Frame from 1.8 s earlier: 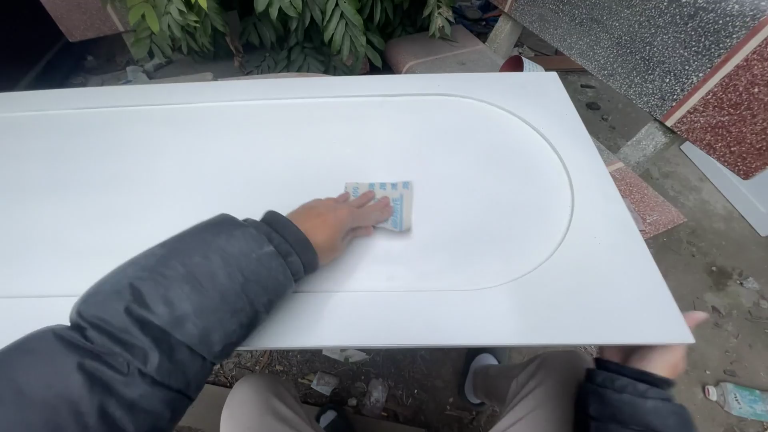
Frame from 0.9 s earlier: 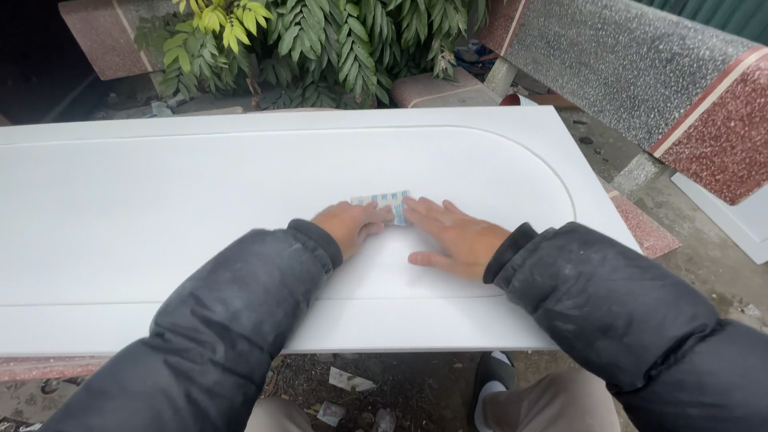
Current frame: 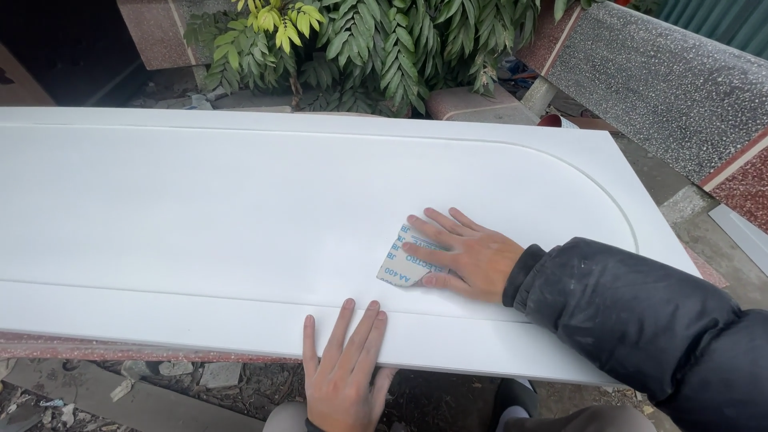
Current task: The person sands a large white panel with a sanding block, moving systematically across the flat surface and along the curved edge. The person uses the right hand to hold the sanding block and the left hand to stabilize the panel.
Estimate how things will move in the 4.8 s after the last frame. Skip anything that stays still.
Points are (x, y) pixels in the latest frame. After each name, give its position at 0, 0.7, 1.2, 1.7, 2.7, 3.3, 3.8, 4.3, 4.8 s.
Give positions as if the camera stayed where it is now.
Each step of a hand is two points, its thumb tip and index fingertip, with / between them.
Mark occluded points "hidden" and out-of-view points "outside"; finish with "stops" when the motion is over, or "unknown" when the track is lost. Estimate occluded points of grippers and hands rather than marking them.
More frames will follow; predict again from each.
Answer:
folded sandpaper with blue print: (415, 256) (398, 231) (438, 164) (393, 198) (429, 153) (417, 150) (414, 161) (414, 164) (419, 157)
left hand: (395, 351)/(383, 316) (379, 360)/(388, 316) (422, 367)/(385, 315) (258, 247)/(238, 226) (259, 247)/(248, 238) (263, 245)/(252, 235) (261, 247)/(251, 236) (267, 250)/(255, 237) (277, 251)/(261, 235)
right hand: (425, 280)/(403, 246) (423, 244)/(384, 239) (429, 175)/(427, 166) (393, 220)/(382, 210) (422, 169)/(423, 158) (416, 164)/(415, 155) (411, 178)/(409, 168) (400, 181)/(399, 166) (411, 171)/(412, 161)

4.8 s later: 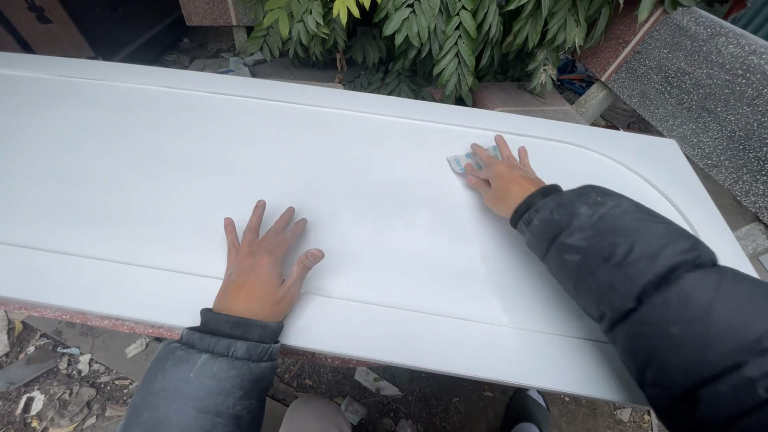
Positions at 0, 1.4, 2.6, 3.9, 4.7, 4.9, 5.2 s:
folded sandpaper with blue print: (476, 161) (466, 147) (570, 130) (560, 132) (485, 117) (452, 116) (553, 125)
left hand: (324, 248)/(304, 226) (378, 358)/(352, 291) (334, 331)/(355, 289) (334, 320)/(356, 288) (336, 310)/(357, 286) stops
right hand: (466, 175)/(466, 164) (456, 156)/(458, 152) (570, 141)/(581, 150) (562, 142)/(557, 150) (482, 118)/(476, 121) (463, 119)/(450, 126) (556, 126)/(547, 132)

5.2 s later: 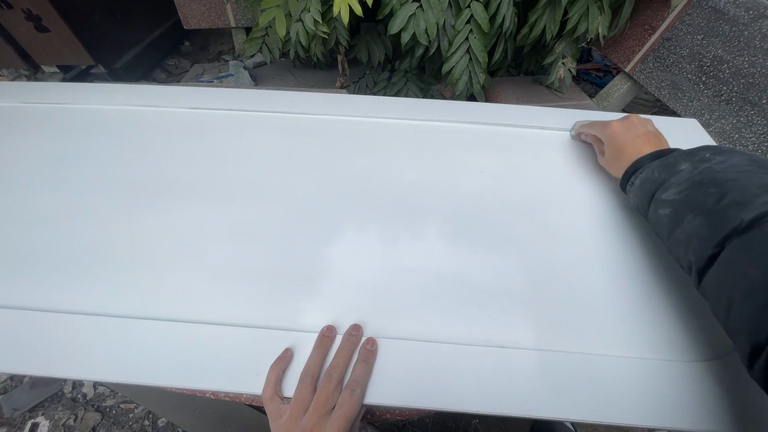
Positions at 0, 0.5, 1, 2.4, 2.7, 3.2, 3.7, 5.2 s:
folded sandpaper with blue print: (583, 130) (535, 130) (595, 255) (676, 305) (594, 324) (562, 320) (513, 313) (552, 306)
left hand: (347, 370)/(372, 340) (351, 371)/(370, 342) (341, 373)/(364, 347) (326, 359)/(348, 335) (324, 360)/(348, 335) (335, 363)/(355, 332) (339, 365)/(362, 337) (365, 385)/(339, 348)
right hand: (587, 131)/(576, 138) (533, 130)/(524, 129) (593, 288)/(560, 270) (715, 315)/(688, 320) (598, 328)/(585, 339) (577, 330)/(581, 336) (522, 322)/(526, 326) (585, 339)/(518, 300)

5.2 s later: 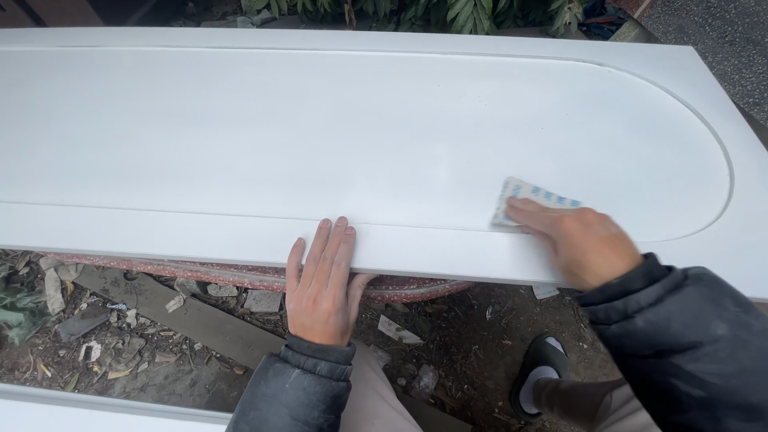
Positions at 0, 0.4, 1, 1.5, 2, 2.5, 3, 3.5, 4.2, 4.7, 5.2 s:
folded sandpaper with blue print: (534, 208) (488, 213) (533, 202) (480, 188) (446, 145) (458, 183) (407, 134) (411, 128) (449, 144) (435, 154) (358, 117)
left hand: (373, 267)/(352, 230) (409, 291)/(371, 232) (520, 235)/(521, 186) (483, 214)/(485, 194) (438, 163)/(456, 155) (442, 206)/(475, 191) (402, 148)/(419, 142) (410, 145)/(421, 132) (437, 164)/(460, 152) (410, 170)/(440, 163) (356, 136)/(370, 123)
right hand: (561, 232)/(506, 205) (504, 250)/(460, 215) (521, 228)/(511, 209) (572, 288)/(581, 261) (545, 289)/(573, 263) (544, 290)/(571, 265) (549, 288)/(577, 263) (547, 285)/(573, 263) (551, 284)/(577, 261) stops

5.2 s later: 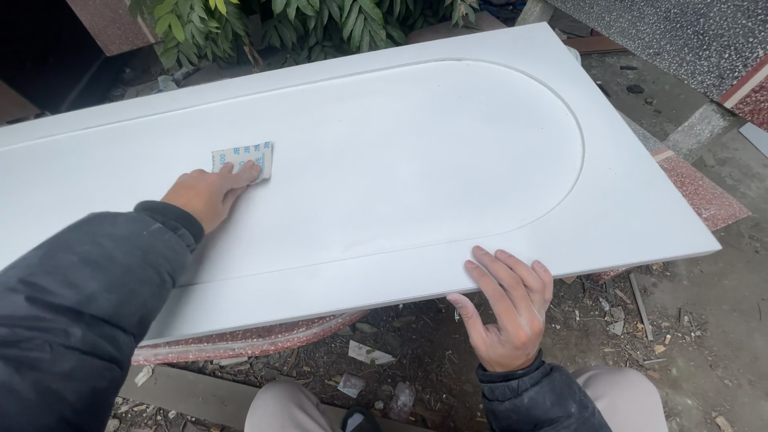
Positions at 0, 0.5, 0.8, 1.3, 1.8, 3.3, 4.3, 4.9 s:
folded sandpaper with blue print: (242, 164) (354, 223) (283, 229) (283, 240) (433, 214) (305, 232) (486, 196) (539, 186)
left hand: (243, 184)/(260, 166) (326, 254)/(360, 232) (247, 257)/(285, 241) (249, 266)/(284, 255) (404, 227)/(435, 232) (280, 250)/(306, 249) (455, 226)/(490, 216) (532, 218)/(558, 201)
right hand: (450, 295)/(468, 266) (451, 297)/(469, 268) (446, 295)/(464, 266) (450, 297)/(464, 270) (457, 295)/(473, 265) (699, 283)/(700, 259) (630, 228)/(669, 211) (691, 238)/(708, 215)

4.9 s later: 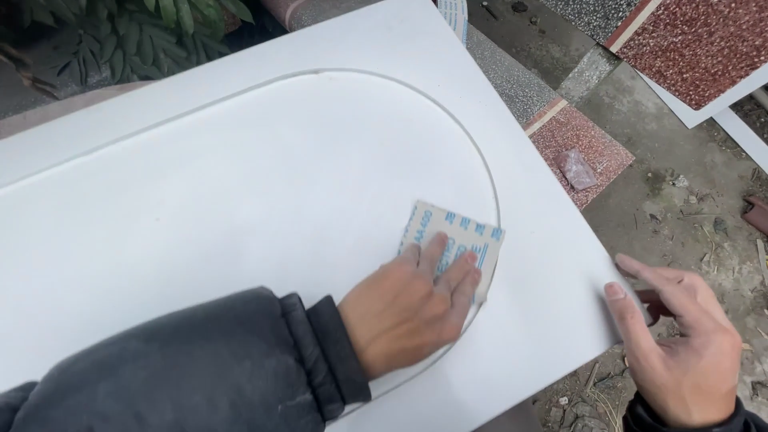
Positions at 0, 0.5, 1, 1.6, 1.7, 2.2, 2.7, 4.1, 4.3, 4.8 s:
folded sandpaper with blue print: (451, 250) (455, 228) (443, 191) (425, 163) (446, 188) (417, 151) (439, 168) (394, 153) (312, 145) (170, 173)
left hand: (451, 299)/(475, 265) (471, 296)/(493, 264) (465, 214)/(473, 168) (447, 164)/(454, 141) (473, 194)/(480, 165) (437, 147)/(445, 124) (473, 163)/(469, 137) (413, 161)/(414, 120) (327, 147)/(327, 114) (196, 171)/(180, 144)
right hand: (613, 295)/(625, 260) (567, 279)/(589, 274) (543, 234)/(543, 223) (538, 213)/(536, 216) (535, 216)/(539, 221) (542, 222)/(541, 223) (550, 237)/(556, 242) (558, 254)/(561, 251) (564, 260)/(566, 257) (562, 265)/(575, 267)

